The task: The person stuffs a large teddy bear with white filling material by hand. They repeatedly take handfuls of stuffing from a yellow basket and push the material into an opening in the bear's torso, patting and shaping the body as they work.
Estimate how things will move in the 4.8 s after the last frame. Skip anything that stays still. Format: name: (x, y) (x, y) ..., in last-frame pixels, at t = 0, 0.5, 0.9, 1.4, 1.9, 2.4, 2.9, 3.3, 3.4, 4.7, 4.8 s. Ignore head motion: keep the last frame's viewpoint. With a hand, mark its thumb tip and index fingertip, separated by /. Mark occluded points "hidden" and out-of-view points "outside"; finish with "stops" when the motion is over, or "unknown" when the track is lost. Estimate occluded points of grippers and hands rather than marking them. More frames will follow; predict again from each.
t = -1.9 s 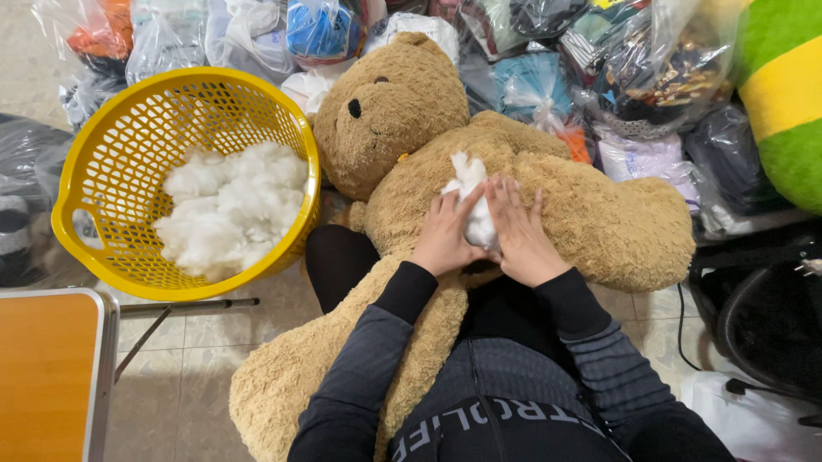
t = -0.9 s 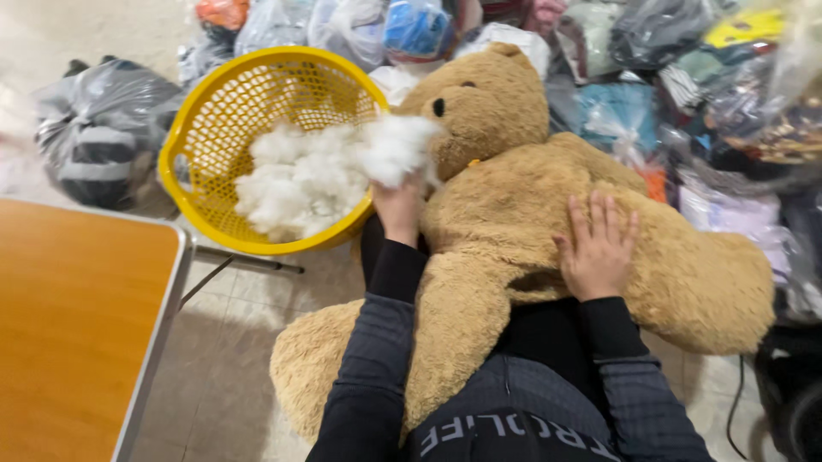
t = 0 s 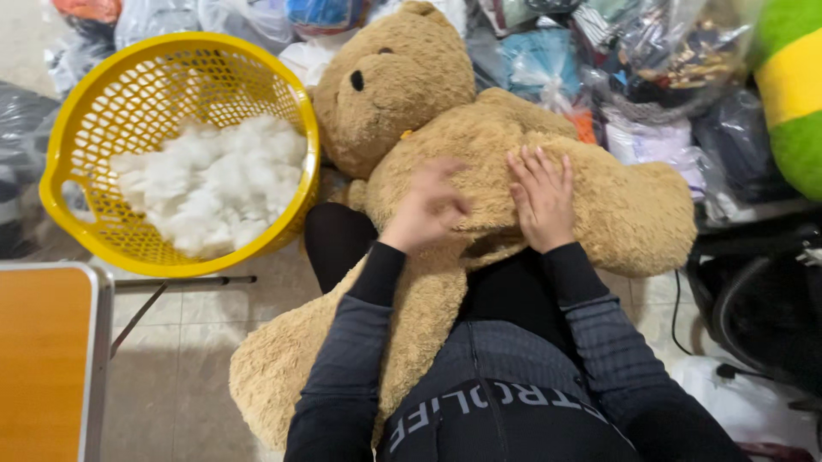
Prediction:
large white stuffing clump: hidden hidden hidden hidden hidden hidden hidden (533, 230) (533, 230) (523, 212) (523, 216)
left hand: (455, 214)/(460, 214) (477, 218)/(478, 221) (469, 224)/(476, 227) (468, 226)/(480, 223) (507, 239)/(518, 212) (496, 218)/(504, 211) (502, 227)/(501, 227) (506, 219)/(508, 216) (506, 222)/(507, 220) (535, 223)/(514, 221) (531, 224)/(516, 230)
right hand: (515, 184)/(513, 155) (528, 218)/(522, 210) (498, 252)/(500, 254) (537, 235)/(517, 219) (522, 220)/(526, 191) (530, 225)/(543, 188) (534, 213)/(546, 187) (536, 213)/(541, 206) (545, 201)/(541, 203) (535, 181)/(534, 185) (534, 184)/(532, 187)

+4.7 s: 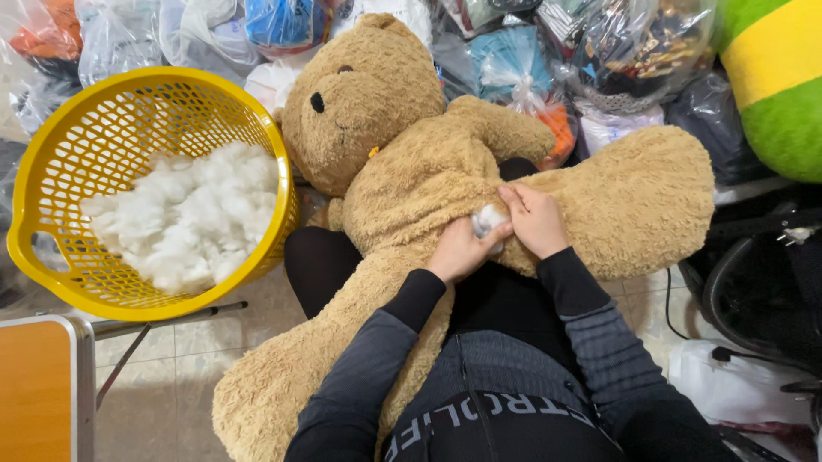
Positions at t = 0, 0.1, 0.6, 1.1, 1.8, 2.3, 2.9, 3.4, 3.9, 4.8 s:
large white stuffing clump: (488, 223) (490, 227) (495, 222) (484, 212) (469, 230) (470, 238) (448, 237) (448, 226) (453, 229) (447, 242)
left hand: (507, 229)/(488, 228) (504, 231)/(492, 236) (487, 240)/(481, 221) (473, 238)/(470, 214) (473, 244)/(469, 197) (470, 234)/(473, 200) (443, 206)/(445, 202) (414, 190)/(416, 190) (347, 184)/(353, 177) (163, 243)/(134, 254)
right hand: (502, 188)/(503, 191) (502, 191)/(502, 193) (503, 169)/(507, 165) (499, 152)/(506, 151) (495, 238)/(481, 206) (509, 228)/(491, 219) (462, 229)/(466, 206) (477, 215)/(473, 202) (485, 216)/(481, 207) (475, 220)/(485, 211)

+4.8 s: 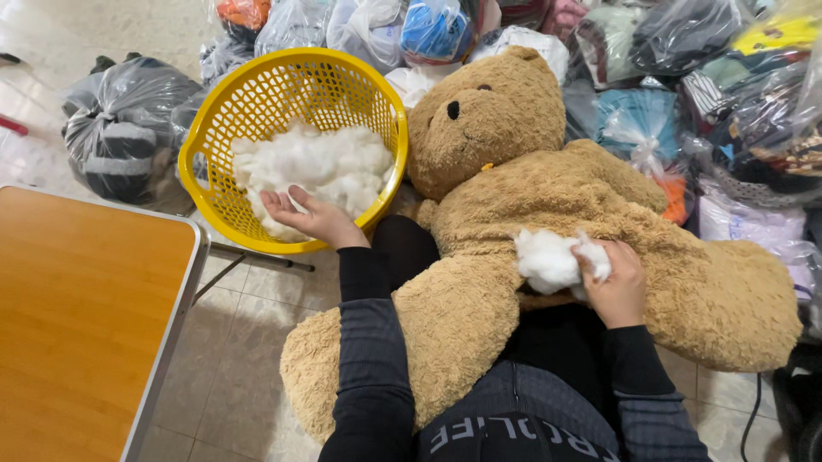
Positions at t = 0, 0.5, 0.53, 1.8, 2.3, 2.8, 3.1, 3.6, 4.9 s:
large white stuffing clump: (555, 261) (562, 257) (564, 257) (571, 239) (565, 241) (577, 247) (568, 243) (594, 254) (588, 236)
left hand: (296, 191)/(272, 193) (542, 246)/(547, 213) (550, 258)/(558, 218) (530, 231)/(548, 213) (502, 210)/(512, 191) (389, 164)/(347, 174) (446, 171)/(426, 151) (563, 261)/(574, 216) (488, 207)/(496, 190)
right hand: (575, 252)/(588, 247) (587, 242)/(597, 239) (590, 240)/(599, 238) (576, 258)/(582, 233) (586, 249)/(595, 231) (599, 249)/(613, 233) (592, 244)/(605, 230) (600, 250)/(605, 234) (618, 239)/(608, 226)

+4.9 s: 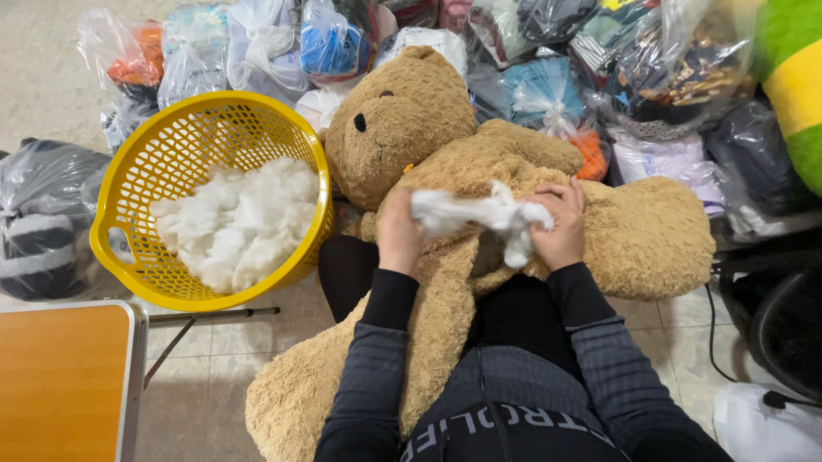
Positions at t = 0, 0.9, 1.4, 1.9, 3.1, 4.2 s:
large white stuffing clump: (507, 218) (507, 222) (519, 221) (517, 224) (528, 236) (515, 250)
white stuffing tuft: hidden (456, 225) (401, 204) (273, 190) hidden hidden
left hand: (411, 213)/(414, 196) (448, 229)/(446, 211) (392, 206)/(391, 186) (247, 207)/(240, 217) (513, 257)/(506, 223) (426, 209)/(410, 178)
right hand: (534, 215)/(522, 205) (528, 213)/(529, 200) (532, 211)/(531, 201) (535, 214)/(536, 202) (528, 224)/(528, 222) (531, 237)/(523, 235)

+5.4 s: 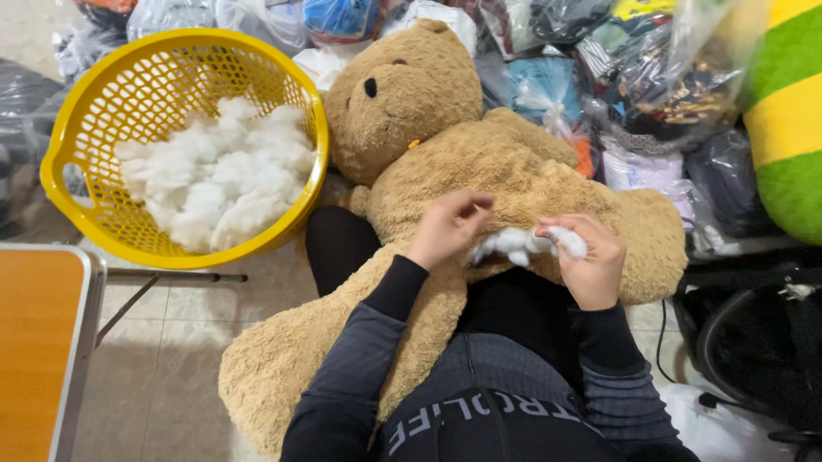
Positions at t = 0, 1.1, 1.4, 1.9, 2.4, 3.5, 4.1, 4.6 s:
large white stuffing clump: (529, 243) (511, 244) (507, 245) (512, 243) (523, 240) hidden hidden hidden
left hand: (489, 215)/(492, 200) (426, 178)/(420, 155) (273, 183)/(250, 183) (498, 252)/(490, 244) (523, 251)/(511, 237) (477, 214)/(499, 177) (521, 267)/(535, 230) (511, 242)/(523, 228)
right hand: (555, 235)/(545, 224) (520, 243)/(526, 207) (510, 264)/(521, 229) (533, 245)/(530, 239) (534, 250)/(533, 241) (533, 247)/(526, 239) (559, 245)/(543, 235) (540, 238)/(545, 211)

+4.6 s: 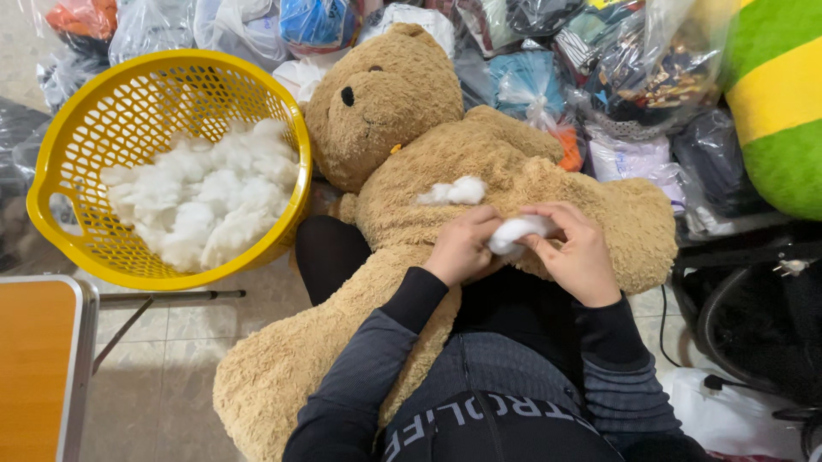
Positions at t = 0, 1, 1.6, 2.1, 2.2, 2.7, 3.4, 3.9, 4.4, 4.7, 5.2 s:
small white stuffing clump: hidden (514, 249) (514, 249) (514, 249) (514, 249) (510, 246) (504, 241) (499, 242) (509, 245) (504, 243) (506, 251)
left hand: (494, 243)/(505, 229) (456, 203)/(446, 176) (295, 162)/(216, 180) (483, 230)/(488, 204) (490, 241)/(501, 199) (480, 219)/(490, 207) (490, 257)/(492, 246) (489, 258)/(479, 234) (495, 260)/(487, 252) (514, 263)/(482, 238) (499, 261)/(495, 248)
right hand: (521, 239)/(524, 211) (518, 248)/(524, 230) (520, 260)/(521, 238) (526, 239)/(545, 208) (519, 244)/(547, 203) (513, 237)/(541, 186) (518, 220)/(532, 230) (504, 224)/(532, 204) (524, 216)/(527, 210) (524, 223)/(518, 215) (528, 217)/(531, 186)

